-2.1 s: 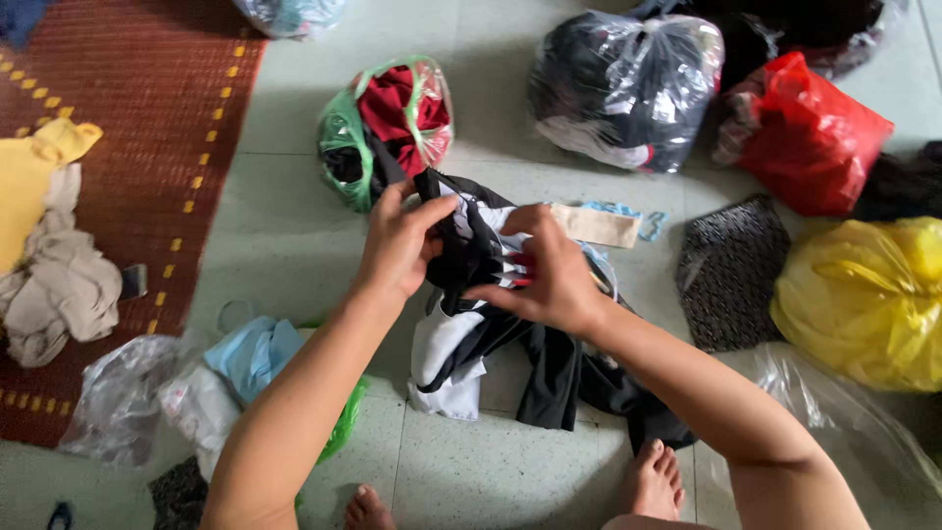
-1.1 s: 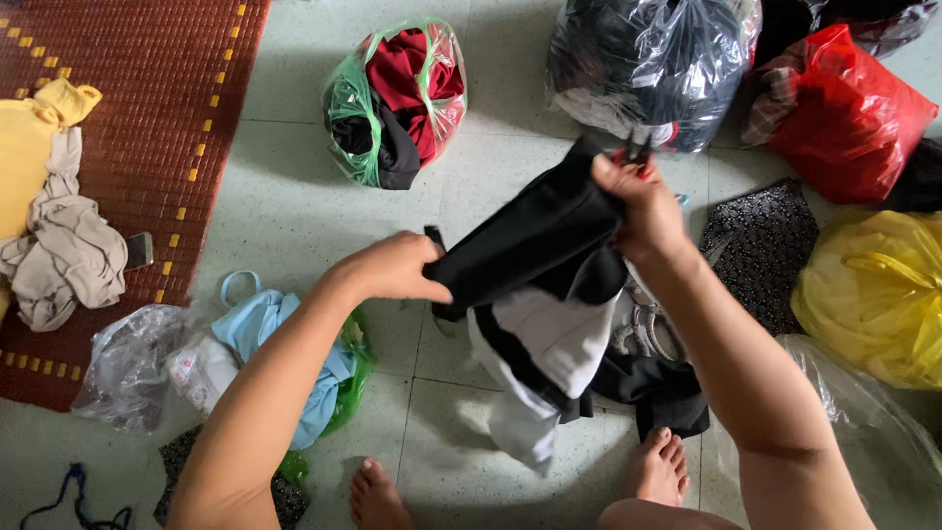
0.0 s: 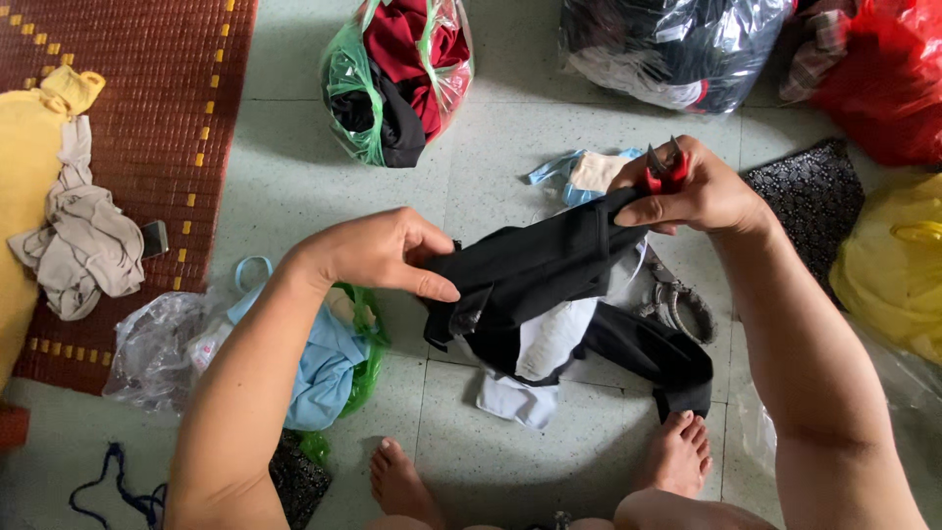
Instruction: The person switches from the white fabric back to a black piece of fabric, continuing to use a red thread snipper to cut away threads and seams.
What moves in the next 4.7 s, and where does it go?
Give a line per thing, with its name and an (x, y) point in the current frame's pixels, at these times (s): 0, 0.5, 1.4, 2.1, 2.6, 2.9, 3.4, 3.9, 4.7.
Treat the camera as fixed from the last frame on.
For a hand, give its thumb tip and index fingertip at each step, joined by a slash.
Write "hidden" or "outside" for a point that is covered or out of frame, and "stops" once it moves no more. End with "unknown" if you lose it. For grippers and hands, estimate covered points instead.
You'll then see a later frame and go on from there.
black garment with white pocket lining: (533, 287) (531, 277) (552, 287) (587, 291) (575, 287) (579, 294) (576, 294) (563, 286) (553, 286)
red thread snipper: (665, 171) (645, 166) (649, 188) (654, 178) (632, 176) (600, 218) (663, 137) (600, 255) (599, 258)
left hand: (448, 290)/(446, 284) (455, 247)/(457, 240) (534, 249)/(523, 235) (583, 256)/(563, 241) (564, 261)/(550, 257) (571, 253)/(566, 241) (577, 257)/(562, 264) (572, 242)/(559, 257) (570, 253)/(552, 256)
right hand: (620, 221)/(617, 204) (608, 216)/(606, 195) (627, 239)/(617, 218) (616, 230)/(615, 197) (592, 220)/(600, 206) (583, 242)/(618, 252) (624, 165)/(629, 163) (586, 269)/(592, 241) (589, 272)/(592, 242)

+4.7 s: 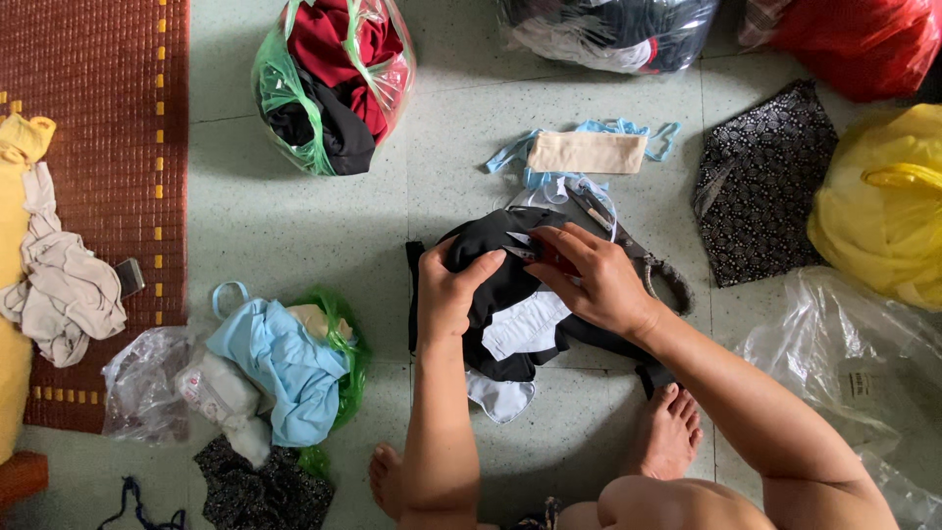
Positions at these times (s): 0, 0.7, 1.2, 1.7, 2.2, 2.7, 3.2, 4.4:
red thread snipper: (540, 252) (530, 248) (541, 237) (543, 252) (532, 254) hidden hidden (521, 253)
left hand: (510, 250)/(493, 256) (506, 252)/(491, 254) (488, 260)/(494, 241) (472, 233)/(475, 255) (495, 237)/(490, 261) (498, 242)/(495, 246) (499, 239)/(498, 244) (499, 252)/(498, 251)
right hand: (532, 268)/(532, 236) (531, 266)/(523, 225) (528, 258)/(506, 225) (527, 260)/(523, 223) (518, 269)/(514, 233) (517, 265)/(507, 230) (521, 259)/(506, 222) (519, 260)/(509, 221)

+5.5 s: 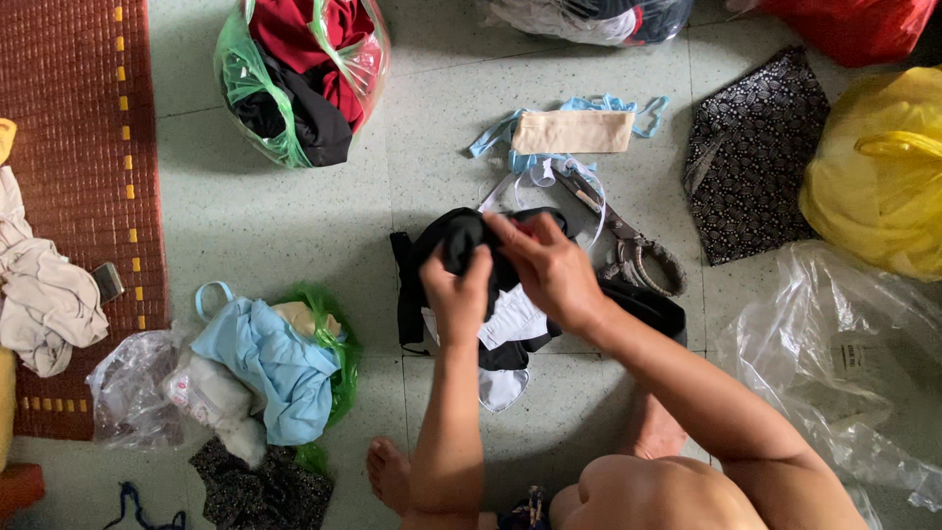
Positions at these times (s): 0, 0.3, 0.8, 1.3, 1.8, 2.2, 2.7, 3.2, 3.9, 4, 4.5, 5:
red thread snipper: (523, 230) (517, 241) (533, 228) (527, 242) (515, 246) (515, 230) (513, 243) (520, 246) (529, 250) stops
left hand: (487, 246)/(483, 240) (494, 247)/(491, 248) (493, 247)/(492, 245) (485, 241)/(485, 257) (500, 235)/(493, 235) (492, 242)/(489, 236) (497, 240)/(494, 235) (501, 251)/(496, 250) (511, 246)/(497, 240) (505, 241)/(491, 239) (509, 244)/(503, 238) (503, 234)/(498, 236)
right hand: (506, 250)/(490, 216) (506, 253)/(498, 220) (512, 243)/(495, 210) (507, 257)/(502, 209) (515, 259)/(505, 219) (507, 249)/(495, 217) (507, 255)/(498, 215) (524, 234)/(508, 201) (509, 255)/(498, 222) (511, 263)/(509, 213) (522, 255)/(510, 219) (513, 258)/(506, 211)

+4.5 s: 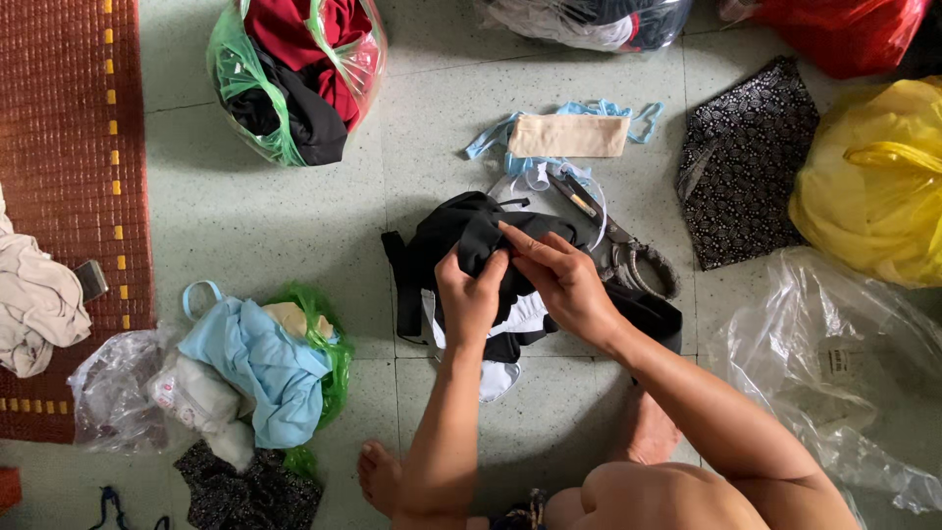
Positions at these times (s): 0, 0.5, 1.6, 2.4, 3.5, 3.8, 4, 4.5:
red thread snipper: (530, 253) (531, 252) (510, 245) (539, 250) (521, 251) (513, 254) hidden hidden

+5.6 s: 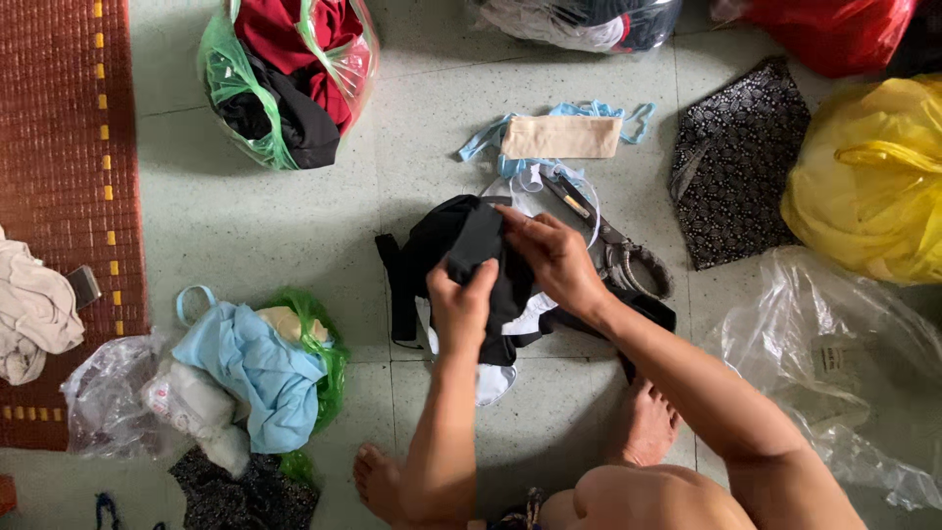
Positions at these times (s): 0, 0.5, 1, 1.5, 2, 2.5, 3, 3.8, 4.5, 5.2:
black garment with white pocket lining: (500, 280) (483, 289) (487, 287) (497, 279) (488, 283) (477, 264) (483, 282) (483, 275) (493, 285) (503, 260)
left hand: (500, 257)/(490, 249) (492, 270)/(480, 245) (486, 240)/(479, 236) (498, 253)/(490, 247) (485, 234)/(477, 230) (523, 263)/(518, 262) (457, 243)/(466, 223) (488, 226)/(464, 215) (498, 244)/(483, 220) (513, 258)/(507, 250)
right hand: (510, 240)/(499, 211) (506, 261)/(486, 228) (499, 256)/(491, 212) (509, 234)/(501, 215) (509, 262)/(502, 214) (530, 228)/(512, 201) (515, 235)/(498, 205) (516, 242)/(516, 213) (515, 261)/(504, 224) (538, 222)/(524, 193)

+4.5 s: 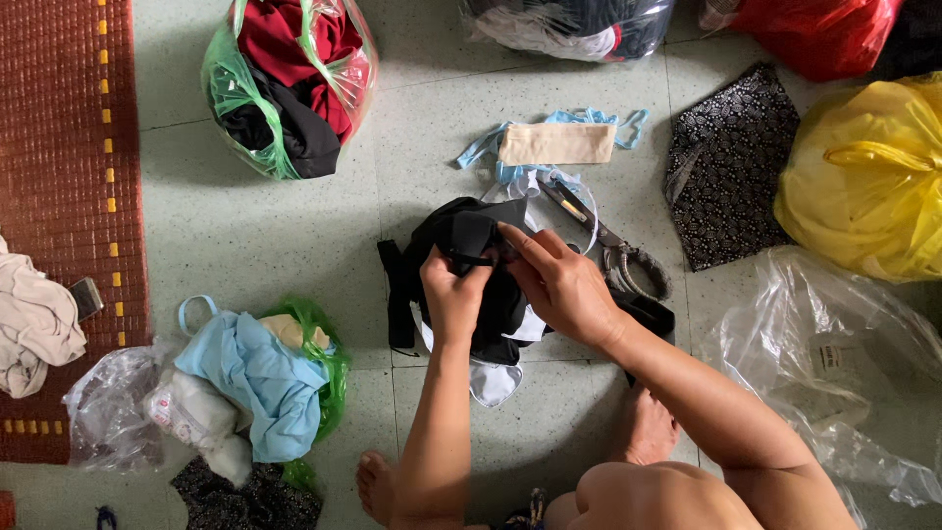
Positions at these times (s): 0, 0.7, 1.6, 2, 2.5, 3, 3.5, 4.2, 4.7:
black garment with white pocket lining: (492, 290) (501, 266) (498, 284) (493, 264) (496, 287) (484, 243) (521, 259) (505, 267) (511, 268)
red thread snipper: (509, 250) hidden (519, 250) (522, 244) (525, 235) (563, 207) (579, 208) (532, 228) hidden
left hand: (496, 249)/(481, 226) (512, 264)/(505, 256) (506, 253)/(498, 252) (517, 269)/(511, 268) (508, 242)/(499, 232) (442, 231)/(437, 214) (506, 213)/(501, 222) (515, 209)/(511, 223) (520, 218)/(515, 230)
right hand: (513, 266)/(502, 230) (535, 227)/(520, 200) (521, 262)/(508, 225) (538, 223)/(525, 195) (524, 238)/(502, 209) (562, 221)/(558, 199) (570, 223)/(567, 188) (533, 246)/(523, 204) (536, 246)/(523, 208)

